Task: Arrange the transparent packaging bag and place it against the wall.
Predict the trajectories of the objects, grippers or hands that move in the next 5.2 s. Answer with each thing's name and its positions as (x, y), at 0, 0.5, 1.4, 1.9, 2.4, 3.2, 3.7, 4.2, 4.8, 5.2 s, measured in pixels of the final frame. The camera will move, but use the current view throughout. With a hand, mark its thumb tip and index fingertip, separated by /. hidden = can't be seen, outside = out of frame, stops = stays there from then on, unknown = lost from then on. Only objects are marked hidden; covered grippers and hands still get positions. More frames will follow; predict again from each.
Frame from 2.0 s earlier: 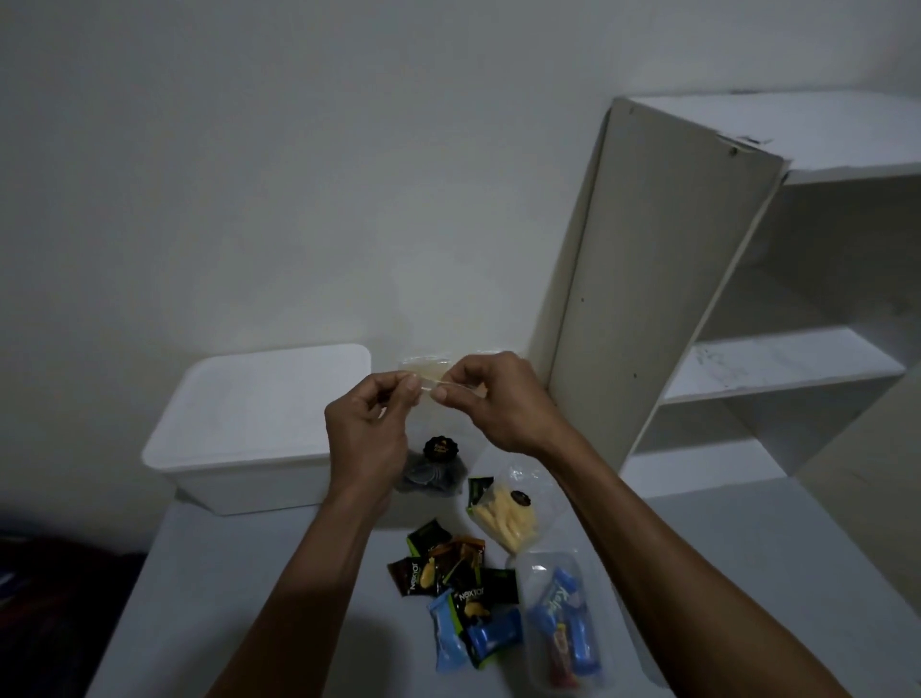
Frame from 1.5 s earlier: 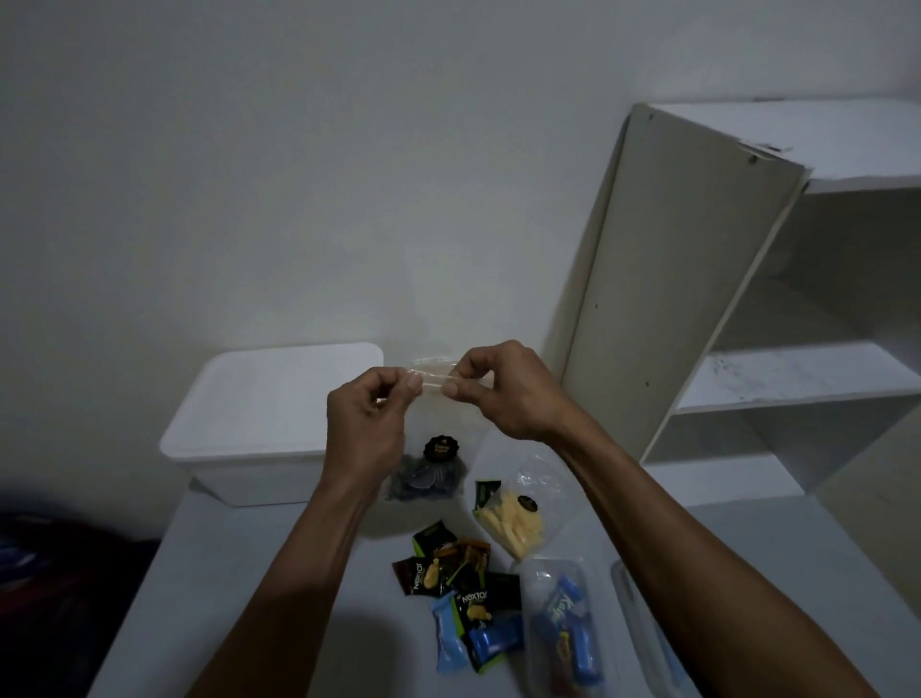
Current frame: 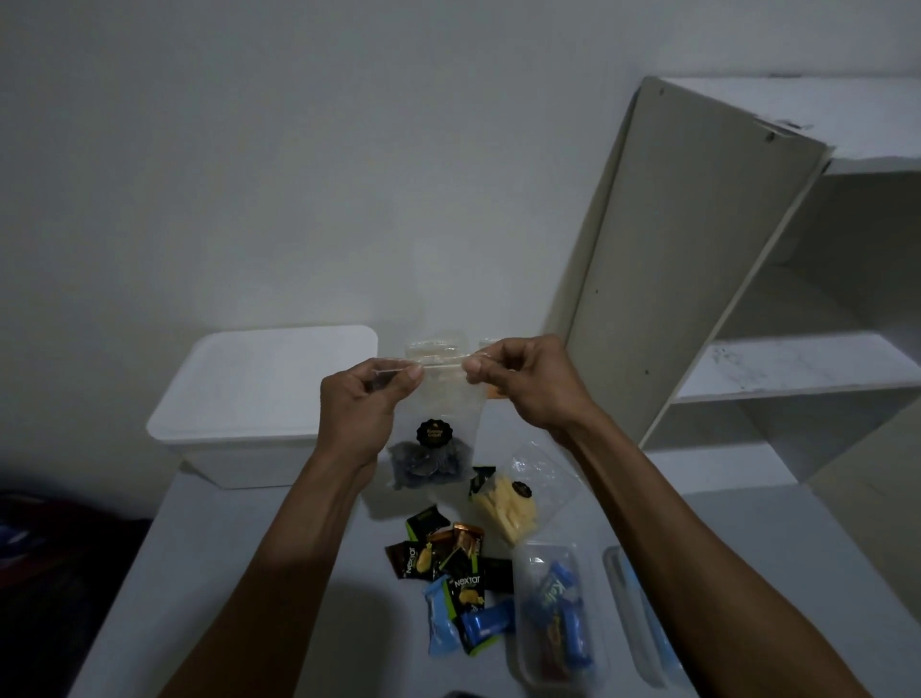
clear zip bag of dark snacks: (433, 425) (444, 416) (447, 434) (427, 416) (434, 426) (436, 413) (433, 459) (456, 390) (436, 381) (437, 378)
left hand: (420, 371)/(416, 367) (421, 368)/(424, 369) (429, 363)/(428, 380) (411, 362)/(415, 370) (428, 389)/(431, 400) (400, 360)/(401, 360) (398, 416)/(398, 409) (426, 359)/(428, 357) (411, 358)/(409, 357) (412, 350)/(401, 354)
right hand: (466, 362)/(469, 370) (444, 364)/(452, 371) (440, 374)/(445, 394) (440, 382)/(444, 400) (445, 391)/(451, 411) (481, 356)/(481, 372) (478, 420)/(476, 426) (486, 360)/(486, 361) (460, 354)/(458, 350) (464, 349)/(467, 347)

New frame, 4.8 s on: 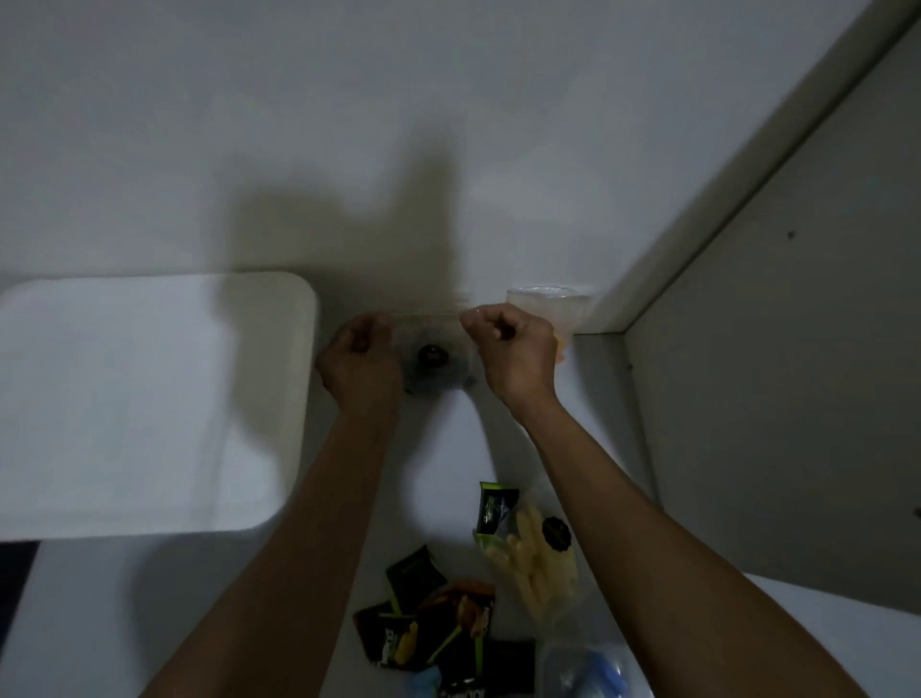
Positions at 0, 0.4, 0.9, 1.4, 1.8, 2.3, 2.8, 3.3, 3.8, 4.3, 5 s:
large clear zip bag of yellow sticks: (543, 550) (543, 550) (560, 529) (555, 527) (513, 663) outside outside outside outside outside outside
left hand: (385, 325)/(383, 322) (386, 312)/(370, 311) (554, 497)/(534, 467) (534, 498)/(535, 509) (449, 558)/(458, 562) outside outside outside outside outside outside
right hand: (471, 322)/(466, 321) (479, 315)/(485, 309) (594, 519)/(609, 482) (588, 500)/(644, 457) (564, 563)/(574, 542) outside outside outside outside outside outside

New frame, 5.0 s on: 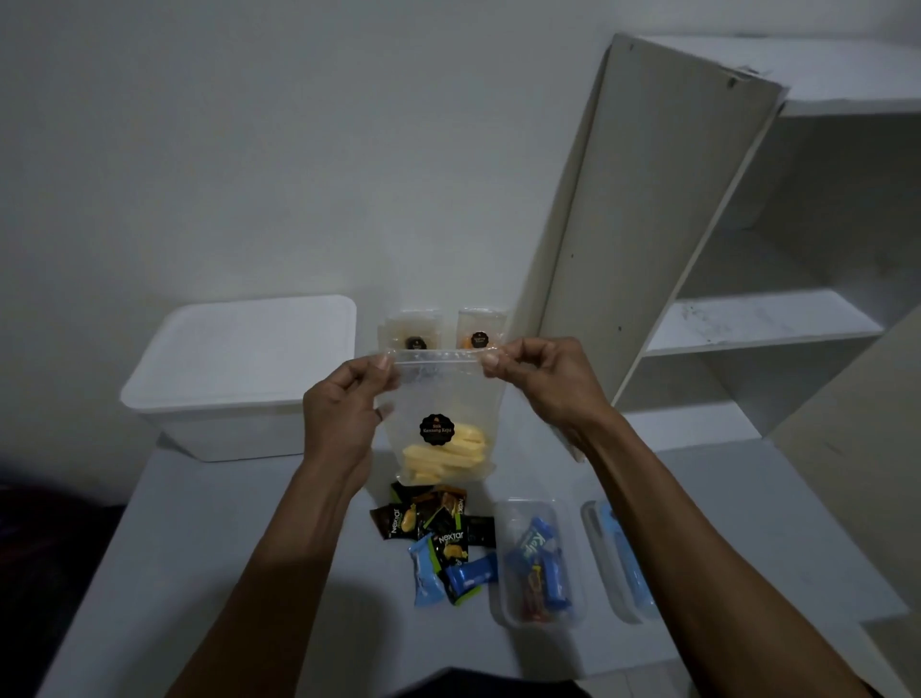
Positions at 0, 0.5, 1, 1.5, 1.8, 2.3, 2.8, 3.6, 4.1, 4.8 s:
large clear zip bag of yellow sticks: (440, 419) (437, 430) (439, 424) (425, 417) (426, 417) (436, 428) (472, 412) (489, 351) stops
left hand: (388, 361)/(392, 360) (398, 359)/(413, 364) (415, 369)/(422, 379) (414, 380)/(419, 392) (413, 390)/(420, 410) (400, 360)/(405, 362) (444, 357)/(442, 356) (467, 316)/(466, 316) (472, 316)/(451, 318) (440, 337)/(423, 334)
right hand: (489, 354)/(488, 370) (460, 358)/(457, 378) (432, 380)/(432, 392) (428, 393)/(429, 404) (431, 395)/(430, 408) (479, 363)/(477, 372) (520, 356)/(519, 358) (522, 313)/(523, 312) (519, 318)/(531, 307) (489, 332)/(500, 320)

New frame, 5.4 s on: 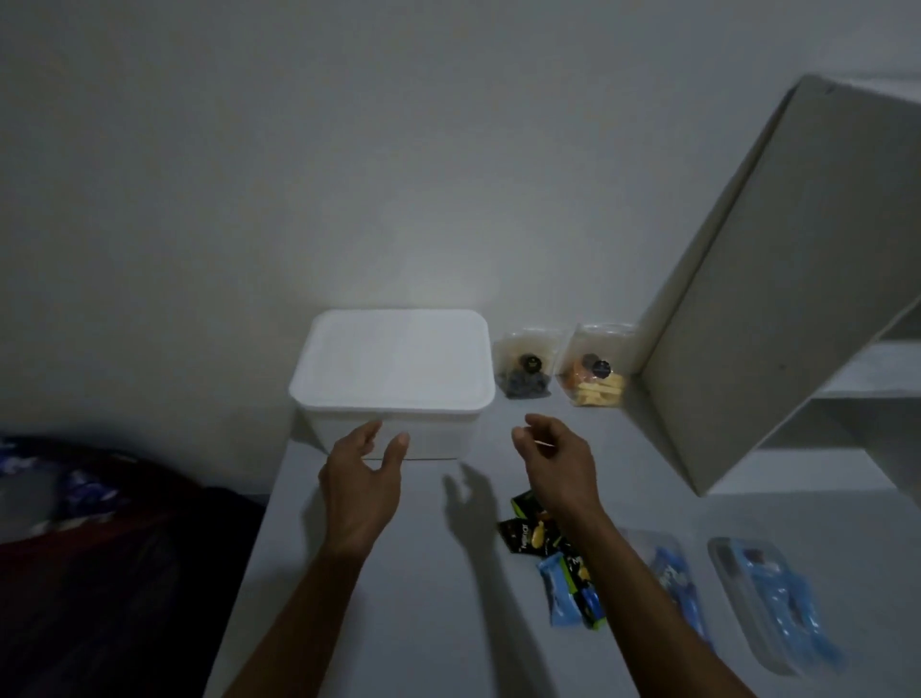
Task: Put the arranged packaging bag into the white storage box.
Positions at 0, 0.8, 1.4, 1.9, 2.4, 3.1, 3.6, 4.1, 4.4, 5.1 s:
white storage box lid: (394, 360) (400, 371) (399, 362) (390, 380) (382, 572) (394, 586) (405, 563) stops
left hand: (404, 436)/(380, 423) (337, 372)/(309, 358) (333, 365)/(305, 354) (315, 409)/(277, 381) (308, 635)/(267, 578) (347, 635)/(297, 581) (349, 615)/(303, 566) (491, 507)/(462, 468) (563, 395)/(534, 370) (538, 344)/(511, 326)
right hand: (520, 428)/(526, 415) (462, 366)/(493, 354) (462, 355)/(492, 344) (450, 399)/(494, 369) (433, 610)/(480, 567) (438, 623)/(481, 590) (441, 611)/(490, 574) (566, 517)/(594, 496) (628, 407)/(650, 397) (620, 355)/(647, 341)

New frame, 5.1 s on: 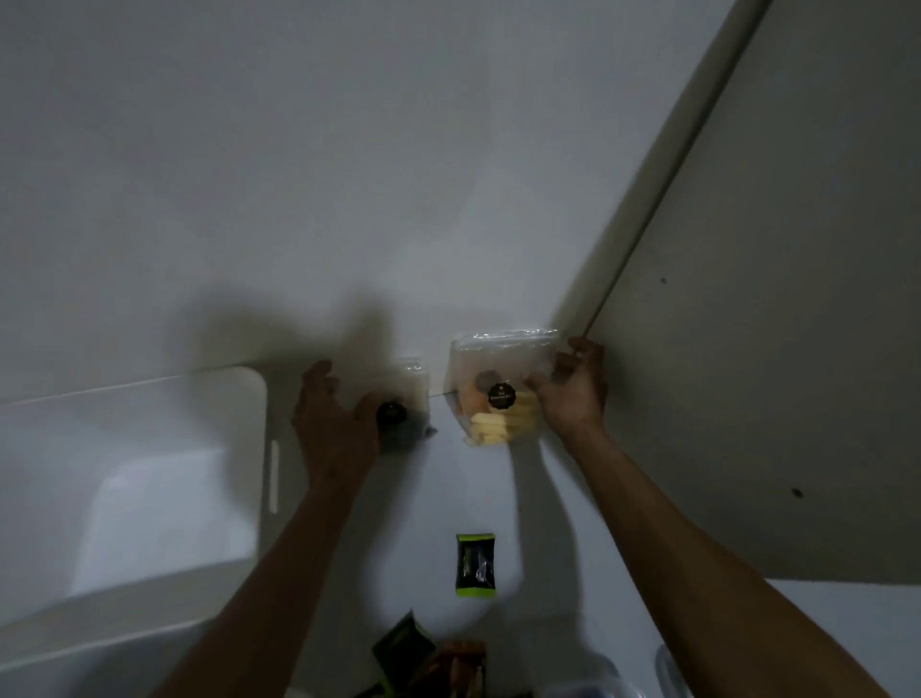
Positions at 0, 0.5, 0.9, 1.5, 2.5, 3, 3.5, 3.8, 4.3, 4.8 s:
clear zip bag of dark snacks: (397, 412) (397, 424) (358, 448) outside (154, 443) (140, 460) hidden hidden hidden hidden
large clear zip bag of yellow sticks: (501, 389) (498, 415) (492, 457) outside (215, 456) (233, 479) stops
left hand: (380, 396)/(334, 368) (369, 408)/(367, 416) (307, 391)/(312, 393) outside (149, 386)/(163, 393) (91, 389)/(105, 380) (139, 473)/(146, 442) (336, 428)/(321, 398) (369, 391)/(363, 380) (370, 398)/(366, 398)
right hand: (525, 378)/(566, 345) (523, 385)/(532, 390) (516, 399)/(526, 386) outside (219, 418)/(233, 413) (207, 432)/(241, 383) (332, 500)/(390, 443) (483, 431)/(520, 394) (507, 359)/(506, 349) (510, 366)/(514, 366)

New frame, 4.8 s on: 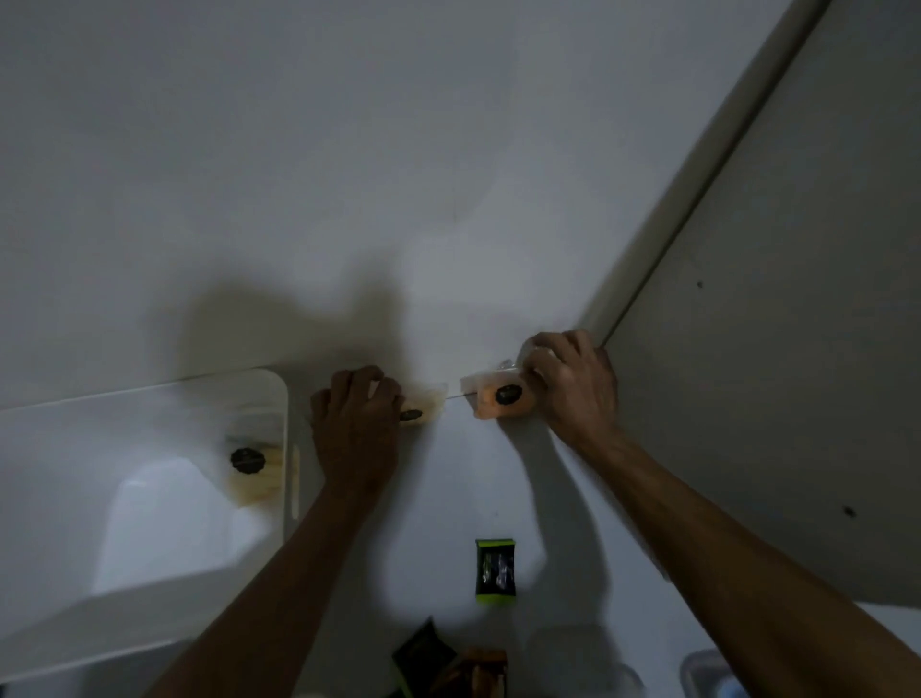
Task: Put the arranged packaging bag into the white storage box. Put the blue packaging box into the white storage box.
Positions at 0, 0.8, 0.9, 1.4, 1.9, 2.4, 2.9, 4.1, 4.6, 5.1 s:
small clear zip bag of pale yellow snacks: (416, 407) (294, 430) (179, 436) (1, 491) (213, 491) (239, 484) (153, 573) hidden hidden hidden
small clear zip bag of orange snacks: (502, 393) (454, 459) (323, 502) (5, 623) (197, 542) (229, 542) (146, 629) hidden hidden hidden
clear plastic box with blue packets: (762, 694) (762, 694) (762, 694) (762, 694) (762, 694) (762, 694) (762, 694) outside (715, 688) outside
left hand: (390, 402)/(386, 402) (234, 352)/(251, 355) (98, 349)/(115, 354) outside (193, 467)/(216, 456) (224, 468)/(230, 445) (128, 525)/(130, 490) outside outside outside
right hand: (532, 371)/(536, 371) (465, 361)/(484, 341) (341, 365)/(374, 336) outside/(21, 512) (210, 497)/(218, 501) (232, 494)/(252, 486) (201, 589)/(228, 534) outside outside outside

